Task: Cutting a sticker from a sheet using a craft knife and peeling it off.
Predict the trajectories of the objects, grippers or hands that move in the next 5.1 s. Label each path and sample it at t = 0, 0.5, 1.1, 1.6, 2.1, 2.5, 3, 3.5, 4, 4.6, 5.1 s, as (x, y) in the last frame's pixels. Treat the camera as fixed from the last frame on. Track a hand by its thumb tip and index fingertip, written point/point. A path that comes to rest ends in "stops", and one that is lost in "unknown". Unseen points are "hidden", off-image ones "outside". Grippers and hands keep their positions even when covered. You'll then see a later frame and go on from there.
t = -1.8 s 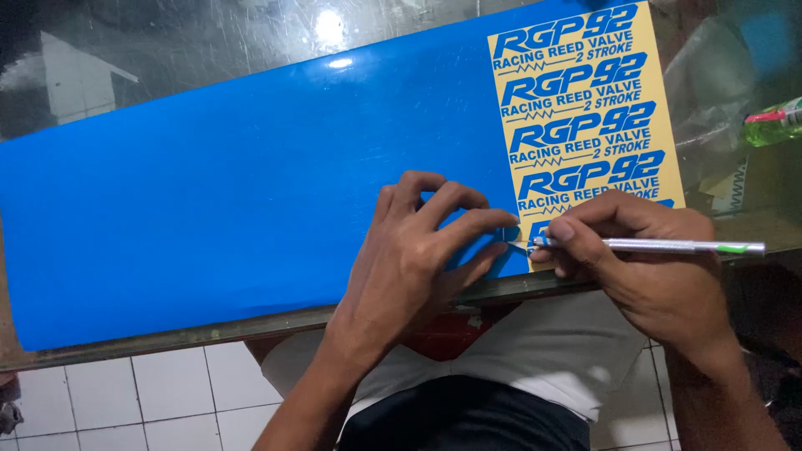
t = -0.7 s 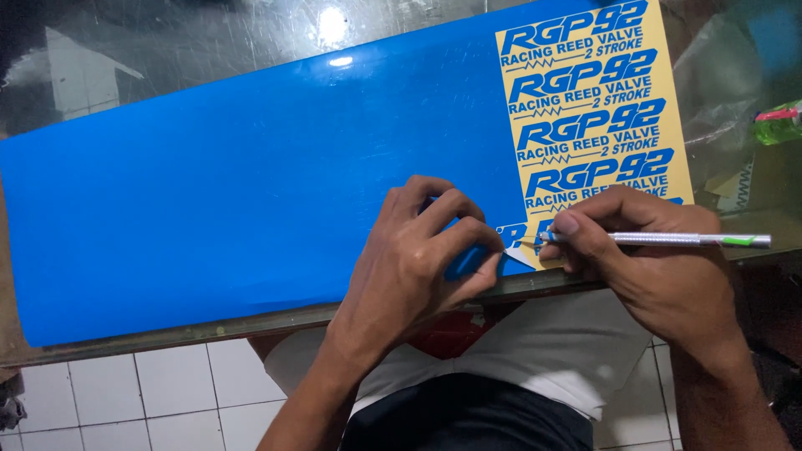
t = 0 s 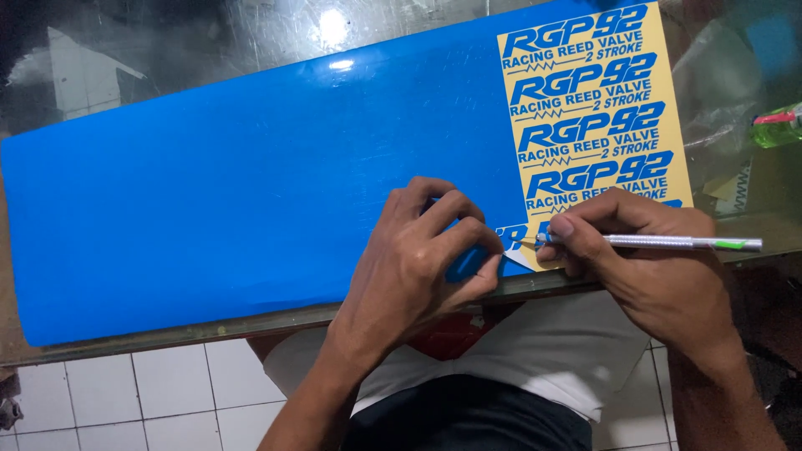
silver craft knife: (645, 242) (652, 253) (644, 257) (648, 261) (652, 267) (649, 266) (651, 266) (653, 263) (655, 259) stops
peeled strip of blue vinyl: (515, 258) (513, 262) (508, 265) (502, 266) (498, 267) (495, 268) (483, 270) (477, 274) stops
left hand: (500, 252)/(492, 246) (494, 257)/(486, 246) (488, 262)/(481, 247) (507, 264)/(481, 250) (496, 267)/(481, 246) (490, 263)/(481, 244) (483, 267)/(476, 249) (472, 274)/(470, 258) (467, 278)/(463, 256) stops
right hand: (554, 219)/(554, 232) (562, 234)/(561, 251) (556, 234)/(558, 246) (563, 236)/(562, 248) (567, 242)/(569, 255) (566, 245)/(567, 255) (569, 245)/(571, 251) (575, 240)/(578, 252) (578, 230)/(581, 245) stops

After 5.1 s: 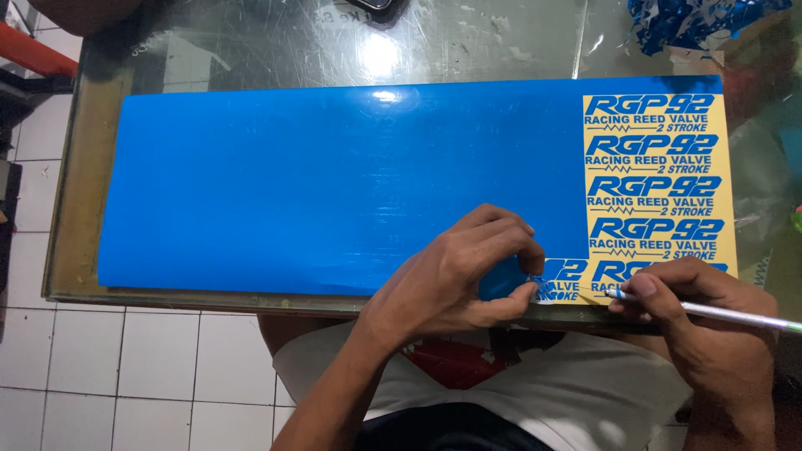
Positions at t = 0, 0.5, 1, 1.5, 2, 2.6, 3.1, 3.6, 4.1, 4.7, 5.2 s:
silver craft knife: (704, 311) (735, 311) (672, 295) (670, 291) (686, 298) (687, 306) (680, 309) (676, 310) (669, 308) (650, 313) (649, 315)
peeled strip of blue vinyl: (541, 288) (545, 289) (545, 291) (547, 288) (544, 289) (534, 291) (530, 286) (525, 281) (521, 287) (516, 279) (517, 278)
left hand: (533, 292)/(535, 269) (539, 294)/(533, 272) (540, 293)/(532, 273) (539, 291)/(535, 272) (537, 292)/(535, 274) (526, 287)/(536, 288) (555, 321)/(541, 280) (530, 293)/(539, 277) (537, 305)/(526, 288) (512, 291)/(517, 271) (503, 286)/(515, 259)
right hand: (634, 274)/(634, 287) (661, 263)/(652, 275) (589, 266)/(600, 295) (586, 265)/(596, 291) (596, 284)/(598, 294) (596, 281)/(601, 302) (588, 283)/(599, 305) (584, 289)/(597, 308) (582, 287)/(591, 307) (571, 306)/(570, 299) (573, 309)/(575, 304)

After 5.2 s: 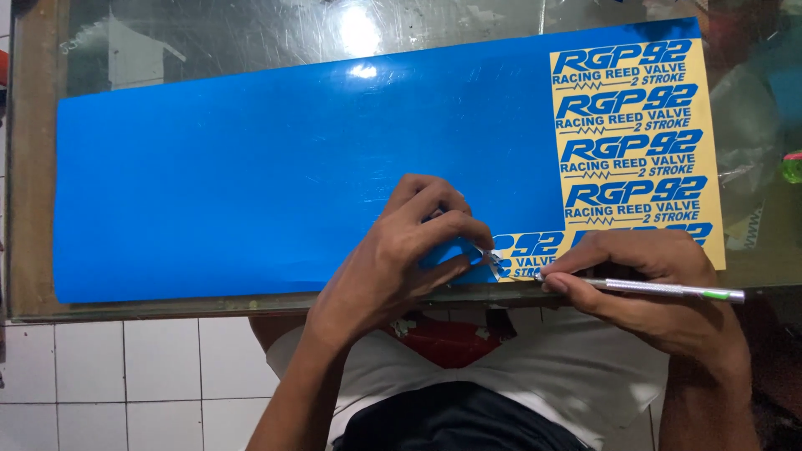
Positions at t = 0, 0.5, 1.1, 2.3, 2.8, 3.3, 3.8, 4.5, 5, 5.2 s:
silver craft knife: (629, 286) (625, 286) (623, 287) (627, 286) (631, 286) (633, 297) (602, 273) stops
peeled strip of blue vinyl: (489, 259) (490, 260) (488, 259) (464, 252) (460, 251) (460, 253) (460, 249) (457, 256) (436, 269) (438, 264)
left hand: (477, 268)/(484, 239) (482, 269)/(485, 239) (479, 265)/(485, 240) (454, 248)/(462, 224) (460, 241)/(461, 217) (474, 255)/(467, 229) (483, 266)/(467, 236) (492, 281)/(466, 242) (488, 292)/(460, 258) (477, 263)/(455, 239)
right hand: (551, 286)/(553, 280) (549, 284)/(547, 277) (550, 286)/(544, 278) (552, 286)/(551, 274) (552, 283)/(552, 273) (549, 269)/(551, 262) (531, 254)/(530, 256) (535, 261)/(536, 261) stops

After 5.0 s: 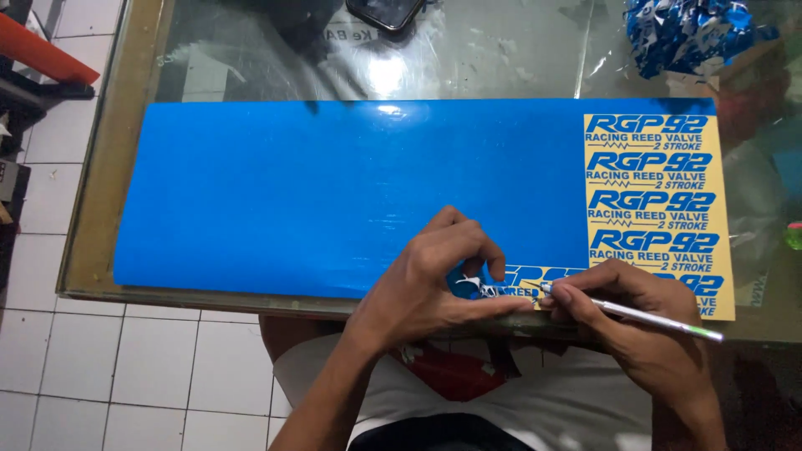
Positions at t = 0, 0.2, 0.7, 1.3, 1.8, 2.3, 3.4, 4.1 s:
silver craft knife: (624, 311) (623, 310) (624, 309) (616, 317) (614, 316) (618, 327) (601, 320) (596, 317)
peeled strip of blue vinyl: (476, 286) (477, 281) (467, 281) (463, 283) (462, 282) (460, 281) (455, 279) (446, 277)
left hand: (523, 311)/(499, 278) (514, 284)/(495, 261) (499, 284)/(482, 261) (489, 282)/(473, 263) (488, 283)/(473, 262) (489, 281)/(471, 264) (485, 273)/(467, 261) (482, 272)/(465, 260)
right hand: (558, 292)/(559, 295) (559, 290)/(559, 292) (559, 289)/(560, 291) (551, 300)/(551, 292) (550, 304)/(548, 295) (551, 315)/(553, 305) (543, 310)/(536, 294) (541, 311)/(535, 292)

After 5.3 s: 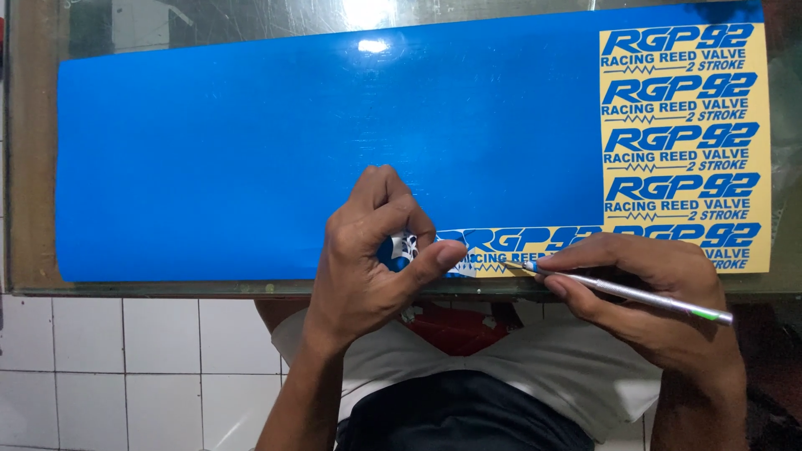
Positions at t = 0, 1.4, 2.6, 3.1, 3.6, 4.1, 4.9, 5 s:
silver craft knife: (618, 291) (618, 289) (475, 219) (800, 220) (783, 233) (772, 237) (758, 237) (758, 236)
peeled strip of blue vinyl: (417, 253) (407, 277) outside (493, 421) outside outside outside outside
left hand: (461, 247)/(433, 246) (376, 275)/(375, 279) outside (486, 403)/(519, 409) outside unknown
right hand: (554, 287)/(547, 267) (555, 283)/(548, 265) (435, 181)/(441, 176) (767, 148)/(735, 145) (771, 177)/(746, 169) (757, 181)/(735, 174) (743, 179)/(726, 173) (745, 179)/(725, 173)

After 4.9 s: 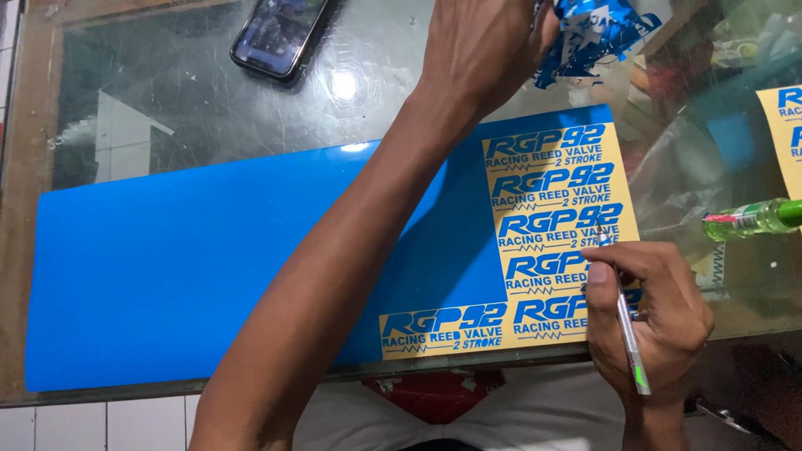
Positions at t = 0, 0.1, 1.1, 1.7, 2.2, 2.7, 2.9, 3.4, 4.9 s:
silver craft knife: (623, 311) (622, 309) (628, 312) (412, 276) (413, 253) (516, 251) (610, 290) (601, 310) (590, 315)
blue vinyl sticker sheet: (336, 254) (336, 254) (336, 254) (336, 254) (330, 252) (324, 254) (319, 250) (340, 241) (353, 240)
left hand: (554, 19)/outside (558, 21)/(529, 22) (459, 45)/(482, 27) (349, 284)/(333, 230) (347, 286)/(332, 234) (346, 288)/(333, 236) (349, 281)/(340, 233) (481, 267)/(486, 221) (484, 281)/(474, 263)
right hand: (601, 261)/(592, 255) (602, 261)/(591, 254) (607, 263)/(596, 257) (395, 248)/(391, 233) (380, 231)/(386, 216) (480, 216)/(484, 202) (550, 267)/(543, 244) (537, 289)/(536, 280) (526, 296)/(524, 284)

